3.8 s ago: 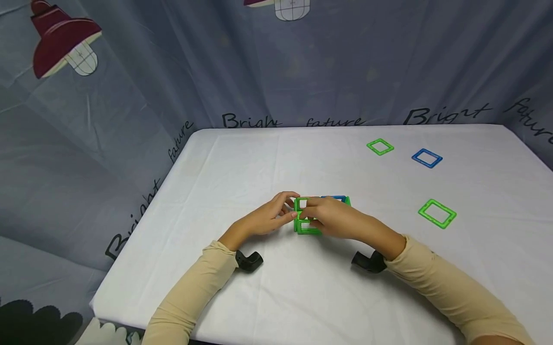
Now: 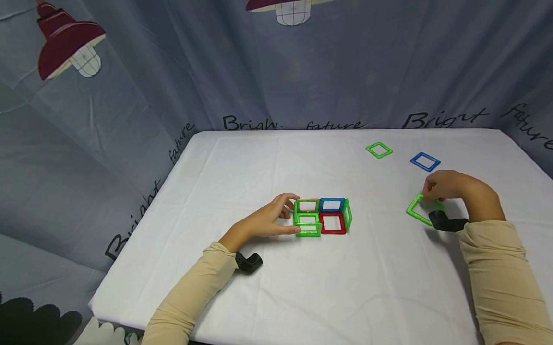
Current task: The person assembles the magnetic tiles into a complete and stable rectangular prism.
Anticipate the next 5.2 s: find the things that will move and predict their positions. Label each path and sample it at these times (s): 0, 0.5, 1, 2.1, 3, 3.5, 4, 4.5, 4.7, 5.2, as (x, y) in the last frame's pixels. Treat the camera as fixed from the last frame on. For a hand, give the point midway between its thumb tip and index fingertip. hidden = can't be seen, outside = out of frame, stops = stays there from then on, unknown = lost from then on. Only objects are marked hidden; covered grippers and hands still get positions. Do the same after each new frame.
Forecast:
green square magnetic tile: (425, 210) (406, 201) (380, 210) (336, 236) (333, 230) stops
right hand: (431, 198) (412, 191) (385, 203) (341, 232) (338, 227) (338, 228) (342, 216) (367, 170) (376, 155) (383, 147)

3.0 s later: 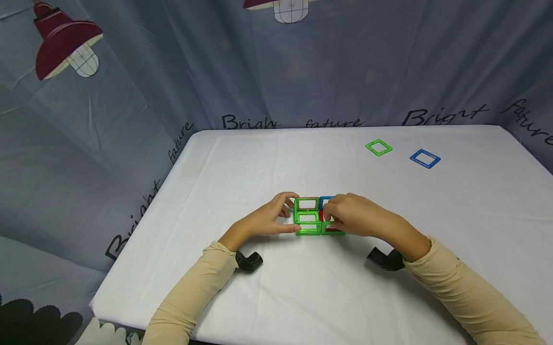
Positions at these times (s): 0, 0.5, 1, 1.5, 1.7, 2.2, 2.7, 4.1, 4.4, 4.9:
green square magnetic tile: (378, 148) (378, 148) (378, 148) (378, 148) (377, 147) (377, 145) (370, 153) (326, 181) (315, 193) (309, 202)
right hand: (337, 225) (338, 226) (341, 213) (367, 168) (376, 153) (383, 144) (378, 153) (332, 185) (322, 197) (315, 208)

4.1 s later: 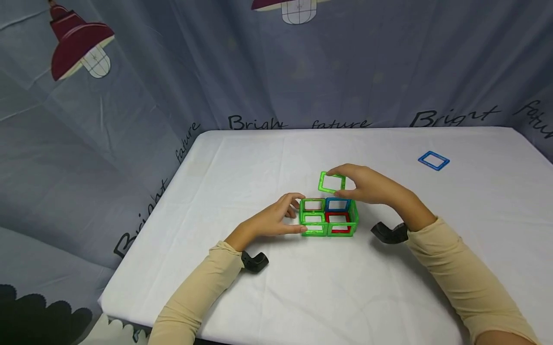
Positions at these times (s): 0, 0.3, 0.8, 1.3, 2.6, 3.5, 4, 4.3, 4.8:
green square magnetic tile: (332, 182) (321, 194) (315, 203) (314, 210) stops
blue square magnetic tile: (434, 161) (434, 161) (434, 161) (434, 161) (434, 161) (434, 161) (423, 162) (417, 163) (408, 164)
right hand: (338, 186) (328, 198) (321, 209) (319, 213) (324, 204) (425, 155) unknown

